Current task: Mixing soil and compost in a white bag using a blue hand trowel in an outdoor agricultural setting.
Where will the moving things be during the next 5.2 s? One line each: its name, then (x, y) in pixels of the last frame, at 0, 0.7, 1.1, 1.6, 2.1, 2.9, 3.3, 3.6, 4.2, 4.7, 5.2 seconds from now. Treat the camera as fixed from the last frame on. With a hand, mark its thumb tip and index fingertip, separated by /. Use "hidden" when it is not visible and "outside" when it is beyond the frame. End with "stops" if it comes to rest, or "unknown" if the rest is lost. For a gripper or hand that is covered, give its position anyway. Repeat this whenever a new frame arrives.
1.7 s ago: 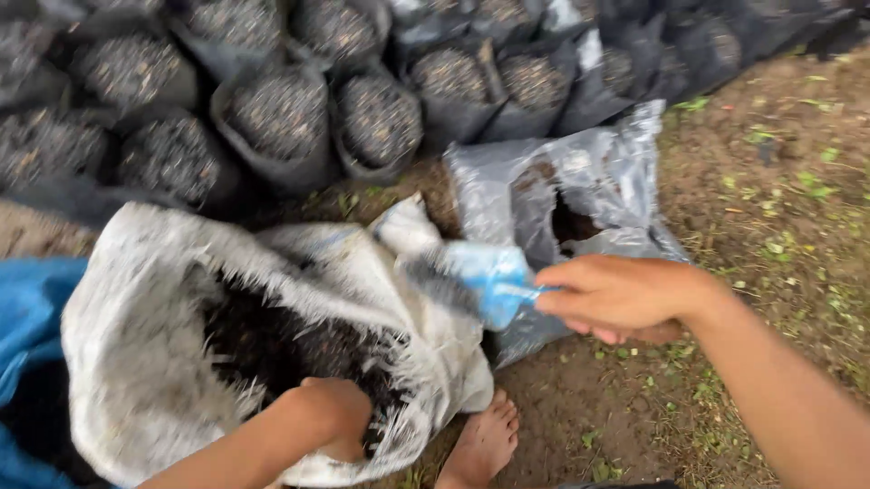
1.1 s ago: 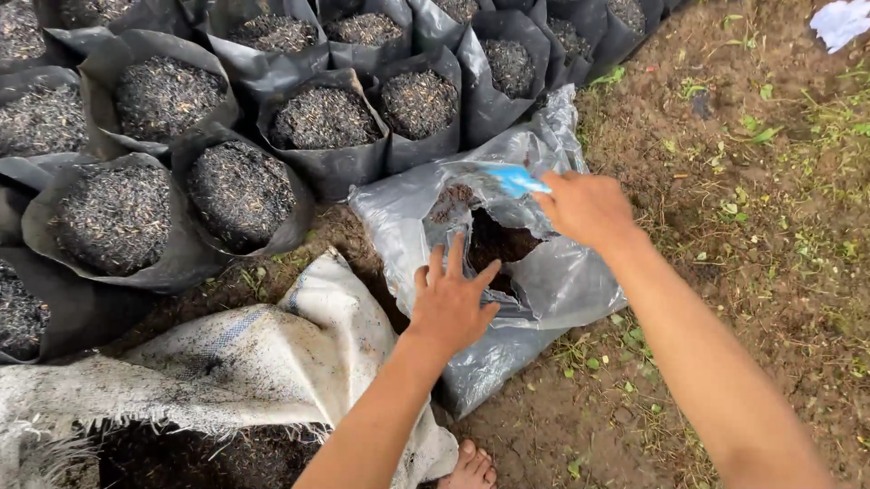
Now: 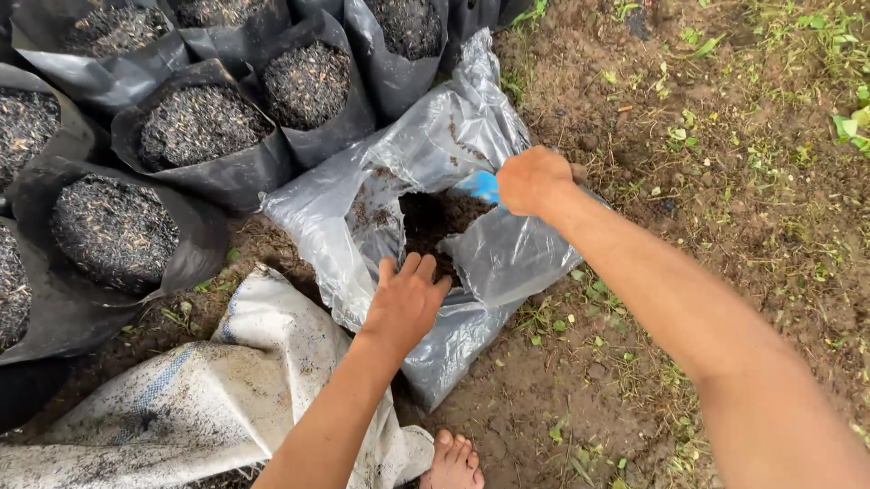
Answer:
blue hand trowel: (478, 187) (459, 194) (461, 194) (460, 196) (468, 170) (409, 178) (171, 362) outside outside outside outside
white woven sack: (231, 401) (231, 401) (231, 401) (231, 401) (231, 401) (231, 401) outside (179, 483) (196, 480) stops
gray plastic compost bag: (435, 228) (432, 229) (432, 226) (425, 225) (428, 227) (376, 291) stops
left hand: (426, 292)/(435, 294) (428, 301)/(426, 256) (413, 291)/(401, 269) (402, 285)/(402, 276) (405, 298)/(411, 272) outside/(152, 477) outside outside outside outside outside
right hand: (520, 187)/(531, 196) (477, 204)/(502, 198) (482, 206)/(508, 197) (477, 205)/(503, 205) (491, 175)/(522, 191) (438, 201)/(474, 203) (210, 369)/(279, 342) outside outside outside outside

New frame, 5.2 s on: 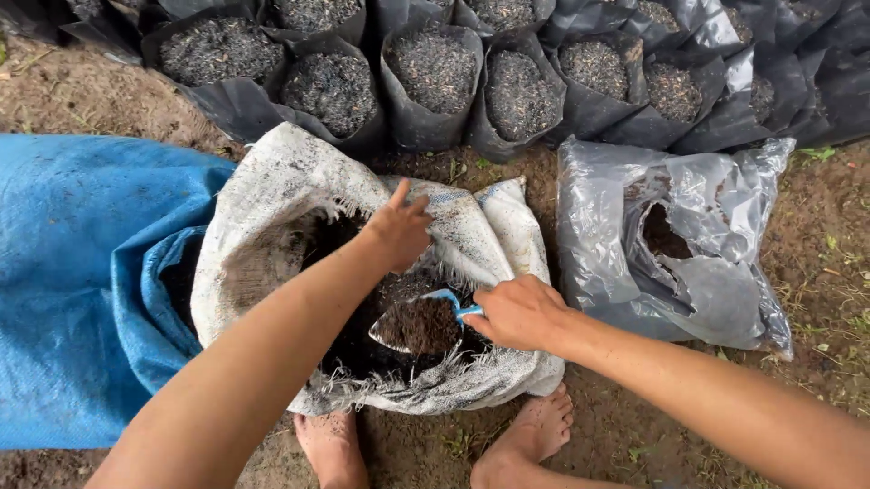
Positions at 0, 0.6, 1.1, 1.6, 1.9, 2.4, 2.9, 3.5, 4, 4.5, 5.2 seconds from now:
blue hand trowel: (446, 307) (508, 283) (517, 265) (505, 266) (467, 262) (396, 322) (385, 219) (414, 257) (373, 281) (373, 267) (391, 295)
white woven sack: (374, 285) (378, 284) (381, 273) (382, 277) (375, 279) (374, 279) (365, 278) stops
left hand: (402, 252)/(406, 247) (406, 242)/(407, 229) (475, 397)/(479, 337) (413, 434)/(451, 353) (266, 390)/(310, 363) (279, 367)/(284, 368) (275, 368)/(283, 364) (279, 360)/(285, 359) (286, 372)/(294, 357) (261, 317)/(242, 286) (265, 363)/(266, 305)
right hand: (470, 316)/(488, 310) (535, 295)/(553, 290) (578, 286)/(585, 288) (566, 281)/(564, 275) (484, 279)/(495, 280) (427, 332)/(429, 317) (405, 240)/(411, 226) (442, 278)/(450, 270) (406, 286)/(407, 278) (414, 280)/(414, 264) (427, 302)/(430, 290)

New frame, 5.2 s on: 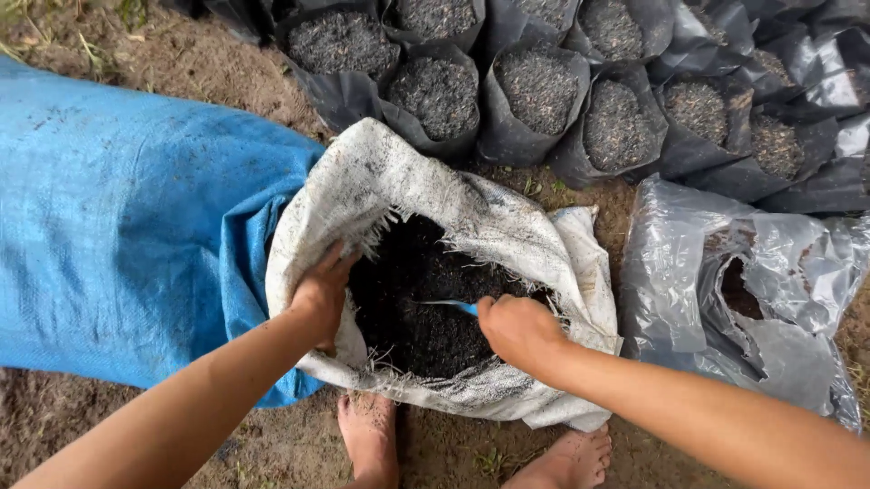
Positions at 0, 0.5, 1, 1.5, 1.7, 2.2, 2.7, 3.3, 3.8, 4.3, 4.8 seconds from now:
blue hand trowel: (457, 306) (441, 250) (457, 297) (471, 289) (501, 251) (495, 218) (464, 206) (430, 212) (491, 247) (465, 304) (492, 335)
left hand: (332, 351)/(337, 294) (355, 324)/(349, 326) (356, 322)/(349, 327) (359, 321)/(353, 326) (361, 323)/(354, 328) (367, 328)/(355, 324) (342, 245)/(356, 212) (320, 235)/(348, 218) (367, 254)/(383, 219) (371, 365)/(367, 364) (377, 364)/(369, 372)
right hand: (493, 320)/(496, 308) (470, 269)/(472, 261) (490, 307)/(495, 305) (504, 311)/(508, 299) (518, 275)/(532, 268) (515, 238)/(521, 235) (485, 225)/(487, 209) (444, 230)/(450, 223) (508, 265)/(513, 262) (499, 320)/(498, 312) (533, 350)/(531, 342)

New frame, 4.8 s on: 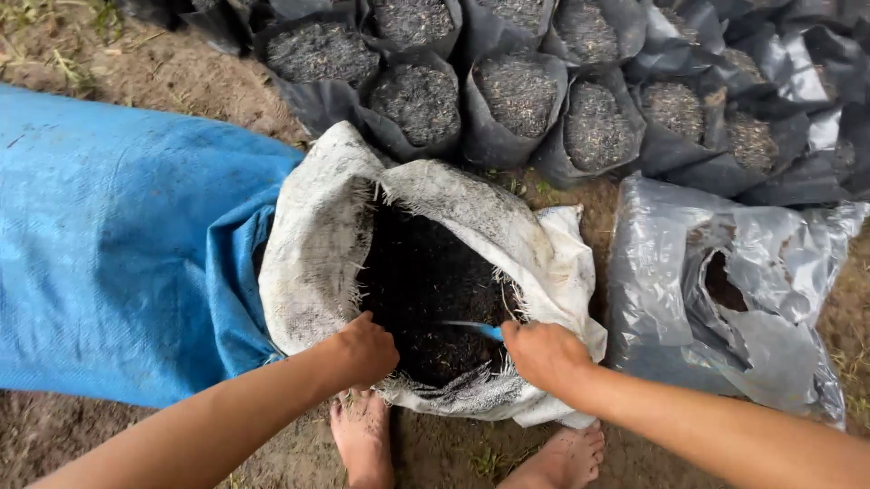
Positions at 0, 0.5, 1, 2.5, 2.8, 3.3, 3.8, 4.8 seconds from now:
blue hand trowel: (483, 329) (481, 353) (460, 353) (478, 310) (511, 264) (459, 230) (445, 237) (423, 280)
left hand: (370, 363)/(363, 372) (355, 375)/(376, 371) (362, 384)/(374, 373) (368, 383)/(375, 381) (367, 383)/(372, 384) (365, 388)/(368, 387) (358, 310)/(359, 288) (306, 307)/(322, 281)
right hand: (523, 341)/(522, 333) (506, 361)/(530, 354) (483, 362)/(508, 355) (510, 339)/(504, 347) (540, 284)/(541, 278) (492, 256)/(496, 242) (473, 264)/(478, 265) (454, 291)/(456, 293)

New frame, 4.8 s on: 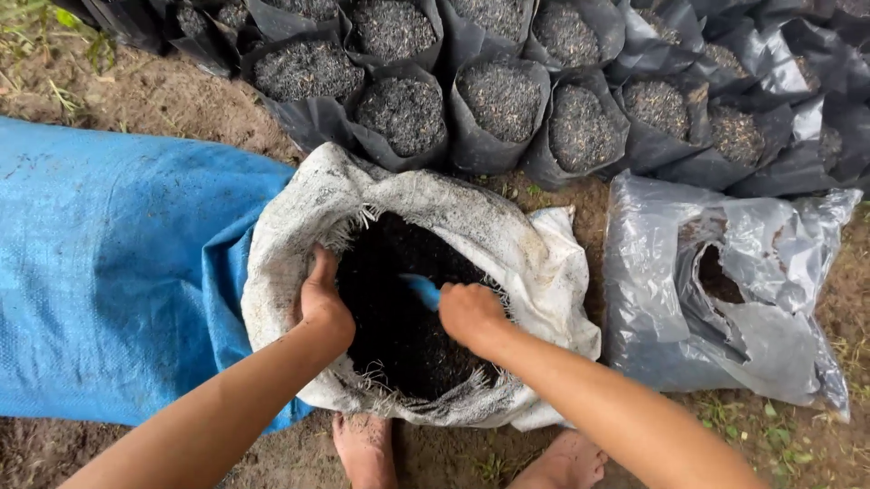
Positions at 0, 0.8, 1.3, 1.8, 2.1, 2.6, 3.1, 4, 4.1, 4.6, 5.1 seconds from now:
blue hand trowel: (423, 289) (455, 240) (462, 324) (411, 247) (416, 229) (418, 214) (435, 322) (445, 340) (452, 345) (454, 253) (465, 292)
left hand: (306, 318)/(322, 291) (340, 357)/(369, 323) (340, 383)/(379, 336) (318, 364)/(336, 324) (352, 308)/(350, 283) (312, 286)/(318, 265) (305, 307)/(325, 270) (313, 283)/(314, 268) (313, 286)/(314, 271) (320, 293)/(320, 274) (363, 277)/(364, 262)
right hand: (453, 300)/(456, 303) (482, 259)/(488, 258) (494, 333)/(494, 337) (441, 263)/(444, 264) (450, 246)/(455, 245) (445, 233)/(452, 228) (477, 340)/(474, 339) (478, 350)/(485, 344) (484, 349)/(489, 352) (482, 275)/(488, 278) (501, 317)/(510, 315)

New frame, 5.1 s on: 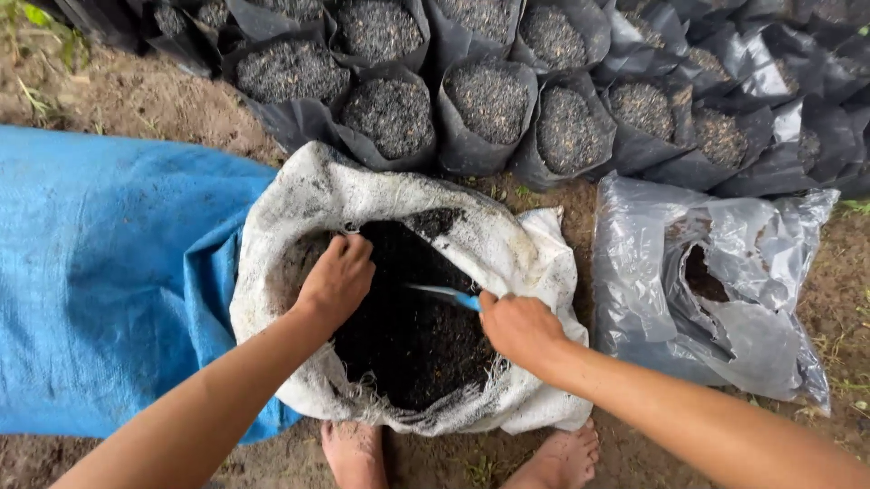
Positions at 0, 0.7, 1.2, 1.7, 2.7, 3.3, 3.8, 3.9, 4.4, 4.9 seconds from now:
blue hand trowel: (453, 295) (495, 223) (438, 300) (447, 304) (417, 303) (403, 271) (459, 272) (497, 268) (513, 260) (464, 250)
left hand: (348, 283)/(350, 268) (309, 274)/(342, 239) (308, 274)/(339, 241) (314, 268)/(333, 241) (316, 218)/(364, 173) (313, 221)/(357, 181) (337, 207)/(371, 166) (341, 207)/(375, 168) (348, 215)/(386, 174) (353, 215)/(389, 173)
right hand: (489, 319)/(498, 317) (524, 239)/(537, 239) (478, 308)/(483, 302) (484, 314)/(490, 325) (449, 323)/(455, 329) (435, 289)/(439, 298) (486, 305)/(490, 309) (506, 288)/(513, 294) (515, 281)/(522, 287) (479, 274)/(483, 276)

